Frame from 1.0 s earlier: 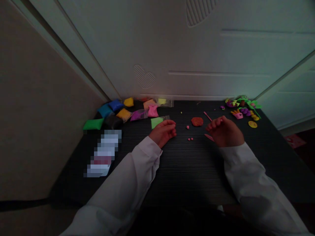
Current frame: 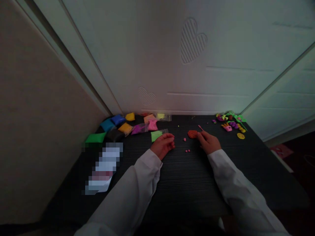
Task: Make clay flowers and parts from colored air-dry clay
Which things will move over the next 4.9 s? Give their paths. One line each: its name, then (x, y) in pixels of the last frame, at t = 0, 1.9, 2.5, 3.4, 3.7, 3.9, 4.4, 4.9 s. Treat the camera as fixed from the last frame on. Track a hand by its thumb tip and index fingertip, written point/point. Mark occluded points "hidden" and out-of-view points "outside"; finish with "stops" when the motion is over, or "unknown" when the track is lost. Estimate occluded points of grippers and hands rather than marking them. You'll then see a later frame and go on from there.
flat red clay disc: (192, 134) (214, 128) (214, 129) stops
tiny pink clay piece: hidden hidden (205, 132) (192, 139) (192, 141) (194, 138) (191, 138) (195, 138)
right hand: (198, 134)/(197, 138) (221, 126)/(218, 129) (205, 133)/(206, 133) (192, 140)/(192, 139) (191, 141)/(194, 141) (194, 138)/(195, 141) (194, 139)/(191, 136) (194, 140)/(195, 138)

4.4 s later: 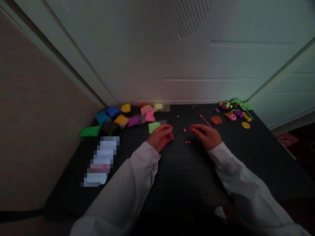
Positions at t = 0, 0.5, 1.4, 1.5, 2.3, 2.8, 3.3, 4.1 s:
tiny pink clay piece: (190, 129) (194, 129) hidden hidden (183, 149) hidden hidden hidden
right hand: (193, 130)/(190, 126) (194, 131)/(195, 129) (208, 125)/(205, 130) (202, 132)/(199, 134) (186, 157)/(183, 150) (184, 158)/(180, 150) (188, 153)/(184, 148) (184, 156)/(179, 147)

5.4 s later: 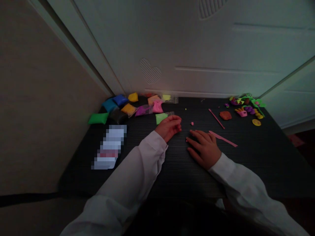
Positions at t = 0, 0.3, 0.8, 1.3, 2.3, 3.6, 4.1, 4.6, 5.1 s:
tiny pink clay piece: (187, 141) (186, 144) (186, 142) (190, 135) stops
left hand: (181, 121)/(179, 119) (181, 121)/(180, 119) (182, 121)/(180, 119) (182, 122)/(180, 119) (187, 129)/(185, 123) (187, 129)/(188, 124) (189, 131)/(188, 126) (186, 127)/(185, 124) (185, 125)/(184, 122)
right hand: (190, 150)/(186, 139) (191, 146)/(189, 140) (188, 145)/(188, 143) (192, 136)/(191, 134) (193, 133)/(192, 130) (195, 129)/(194, 127) (191, 132)/(188, 128) (195, 132)/(195, 130) (192, 136)/(190, 135)

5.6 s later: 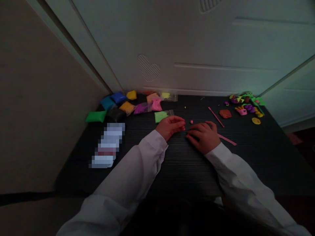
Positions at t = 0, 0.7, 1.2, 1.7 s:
tiny pink clay piece: (187, 136) (194, 128) (195, 132) (194, 129)
right hand: (189, 136)/(188, 134) (196, 130)/(195, 127) (194, 132)/(198, 133) (196, 131)/(194, 128)

